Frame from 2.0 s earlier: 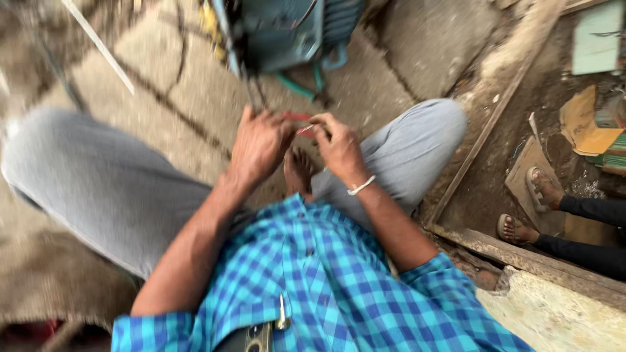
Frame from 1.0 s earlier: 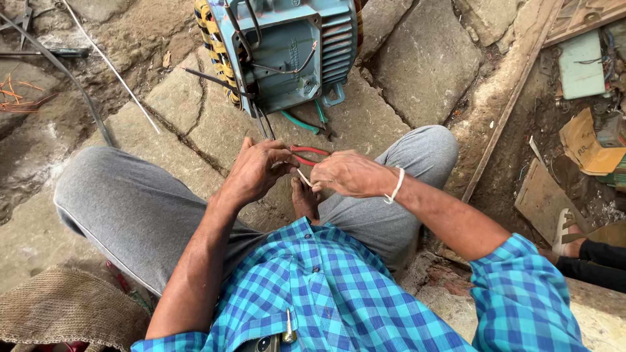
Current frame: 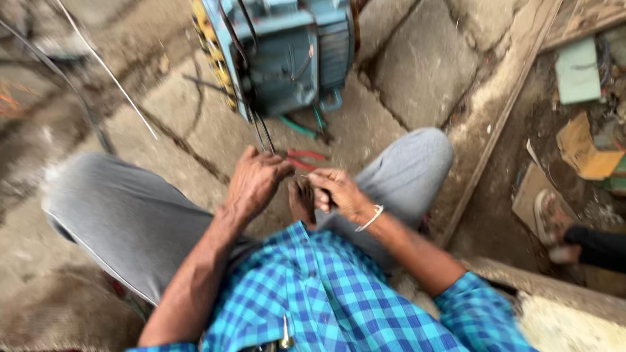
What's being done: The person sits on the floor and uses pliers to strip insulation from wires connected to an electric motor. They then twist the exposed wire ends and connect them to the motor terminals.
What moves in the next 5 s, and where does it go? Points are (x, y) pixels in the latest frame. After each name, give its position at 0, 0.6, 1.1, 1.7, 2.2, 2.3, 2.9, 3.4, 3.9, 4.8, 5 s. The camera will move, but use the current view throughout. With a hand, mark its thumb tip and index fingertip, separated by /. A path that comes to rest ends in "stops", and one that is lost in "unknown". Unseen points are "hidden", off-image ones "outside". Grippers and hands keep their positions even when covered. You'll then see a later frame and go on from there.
black motor lead with twisted copper end: (269, 142) (298, 175) (307, 162) (301, 184) (297, 185) (309, 184) (298, 155) (296, 151) (293, 146) (281, 177) (278, 182)
left hand: (287, 173)/(289, 169) (283, 171)/(282, 170) (296, 160)/(290, 158) (294, 175)/(294, 170) (285, 170)/(282, 165) (295, 179)/(293, 168) (294, 169)/(288, 169) (288, 171)/(285, 170) (286, 145)/(281, 144) (258, 170)/(256, 165) (267, 179)/(274, 174)
right hand: (310, 157)/(310, 170) (305, 184)/(315, 175) (311, 170)/(321, 146) (315, 185)/(307, 192) (309, 198)/(307, 187) (314, 192)/(310, 181) (309, 154)/(305, 155) (316, 183)/(314, 182) (315, 152)/(311, 147) (305, 197)/(302, 199) (296, 208)/(296, 209)

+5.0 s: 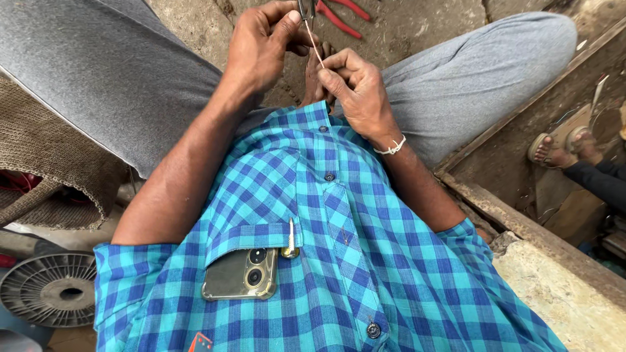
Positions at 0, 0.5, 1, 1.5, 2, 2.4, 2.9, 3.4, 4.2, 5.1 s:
black motor lead with twisted copper end: (306, 24) (310, 23) (299, 28) (296, 33) (303, 30) (304, 26) (312, 34) (308, 40) (284, 4) outside
short silver metal rod: hidden hidden hidden (252, 37) (298, 17) (301, 21) (306, 26) (308, 30) (312, 28) outside
left hand: (292, 14)/(303, 11) (313, 27)/(304, 37) (289, 11)/(305, 32) (254, 1)/(267, 8) (291, 7)/(289, 16) outside/(270, 12) (298, 35)/(302, 21) (298, 34)/(300, 29) (294, 33)/(301, 18) (279, 8)/(289, 10)
right hand: (322, 72)/(321, 73) (308, 77)/(307, 80) (302, 79)/(303, 82) (294, 73)/(295, 63) (303, 59)/(307, 64) (305, 60)/(310, 63) (322, 56)/(322, 47) (310, 79)/(309, 56) (303, 7)/outside (319, 11)/(316, 4)

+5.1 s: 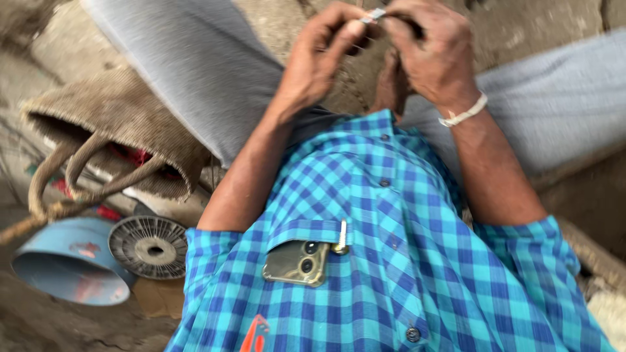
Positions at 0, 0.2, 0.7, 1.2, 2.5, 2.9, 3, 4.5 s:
black motor lead with twisted copper end: (381, 14) (372, 16) (375, 17) (367, 26) (370, 26) (361, 26) (361, 26) (353, 33)
short silver metal rod: (372, 17) (363, 18) (368, 26) (354, 31) (365, 35) (355, 33) (355, 33) (345, 49)
left hand: (361, 25)/(370, 26) (356, 27)/(365, 26) (364, 42)/(366, 21) (355, 36)/(368, 24) (368, 47)/(374, 23) (359, 48)/(356, 14) (357, 45)/(353, 13) (354, 70)/(342, 21)
right hand: (399, 27)/(397, 21) (377, 26)/(393, 28) (384, 36)/(385, 30) (373, 59)/(373, 40) (386, 57)/(382, 35) (362, 64)/(364, 37) (362, 60)/(362, 32) (361, 65)/(354, 41)

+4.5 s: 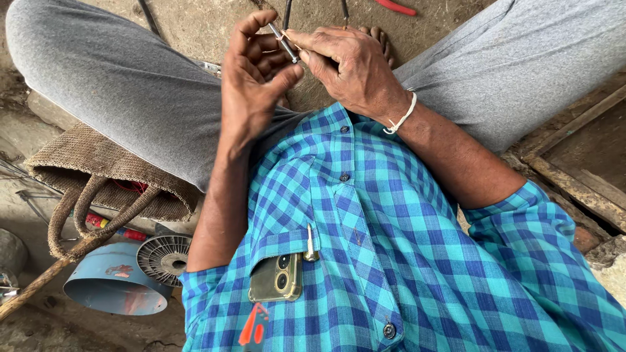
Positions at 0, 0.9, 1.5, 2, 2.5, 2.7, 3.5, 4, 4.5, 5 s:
red-handled pliers: (394, 6) (394, 6) (394, 6) (394, 6) (394, 6) (394, 6) outside (367, 67) (350, 78) (347, 56)
black motor lead with twisted copper end: (286, 24) (284, 22) (286, 17) (294, 15) outside outside outside outside outside outside
left hand: (299, 62)/(272, 14) (262, 30)/(282, 42) (305, 62)/(299, 48) (291, 28)/(297, 40) (296, 14)/(306, 32) (301, 15)/(313, 31) (307, 6)/(321, 21) outside/(358, 4) outside/(356, 12) outside/(355, 15)
right hand: (302, 55)/(289, 32) (301, 45)/(287, 29) (305, 44)/(289, 25) (313, 46)/(304, 31) (320, 15)/outside outside outside (401, 82)/(418, 52) (380, 97)/(389, 77) (370, 84)/(396, 62)

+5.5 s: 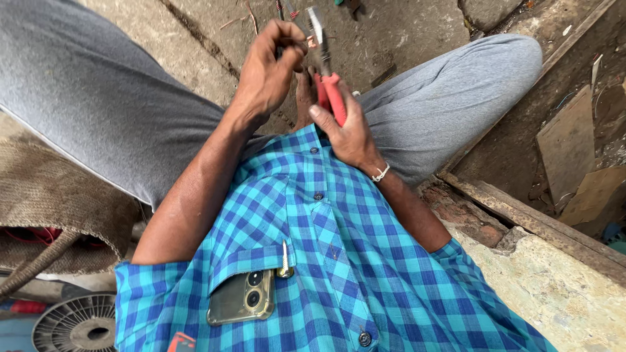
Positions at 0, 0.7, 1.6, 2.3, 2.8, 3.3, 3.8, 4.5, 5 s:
red-handled pliers: (327, 76) (315, 78) (336, 71) (331, 67) (318, 73) (316, 78) (306, 86) (303, 86) (301, 85)
black motor lead with twisted copper end: (308, 40) (279, 25) (289, 31) outside (283, 25) (278, 25) (268, 33) (270, 34) (265, 37)
left hand: (301, 40)/(306, 41) (301, 47)/(305, 39) (270, 39)/(284, 48) (265, 8)/outside (254, 35)/(277, 29) (271, 31)/(279, 45) (259, 33)/(265, 48) (262, 36)/(264, 47) (256, 37)/(266, 47)
right hand: (310, 109)/(326, 73) (313, 107)/(313, 85) (330, 101)/(323, 90) (322, 94)/(316, 85) (315, 106)/(331, 75) (320, 113)/(328, 94) (316, 118)/(326, 108) (314, 119)/(325, 107) (311, 117)/(311, 109)

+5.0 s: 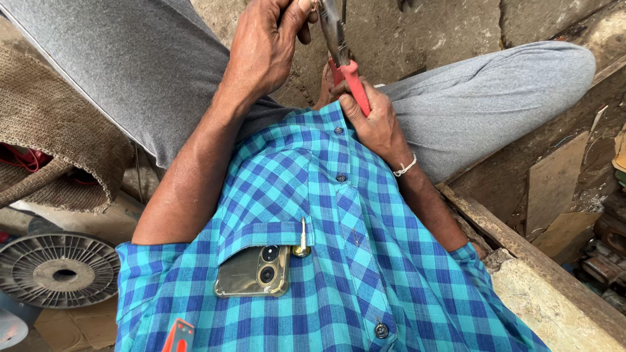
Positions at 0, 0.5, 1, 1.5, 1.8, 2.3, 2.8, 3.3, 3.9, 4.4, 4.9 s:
red-handled pliers: (344, 65) (342, 64) (329, 61) (333, 42) (327, 43) (324, 55) (317, 57) (309, 56) (311, 52) (323, 33) (319, 47)
black motor lead with twisted copper end: (315, 4) outside outside outside outside outside (273, 3) (267, 2) (278, 4) outside outside
short silver metal rod: hidden hidden hidden hidden hidden (250, 25) outside (273, 5) (270, 2) outside outside
left hand: (307, 1)/(312, 16) (305, 0)/(304, 16) (319, 10)/(296, 21) outside outside outside outside (268, 20)/(260, 6) (275, 40)/(285, 19) outside outside
right hand: (339, 101)/(338, 93) (336, 97)/(351, 80) (328, 84)/(333, 60) (326, 66)/(331, 53) (326, 67)/(330, 54) (321, 79)/(334, 46) (315, 84)/(323, 59) (311, 85)/(323, 64) (319, 81)/(325, 65) (322, 56)/(331, 53) (316, 71)/(316, 47)

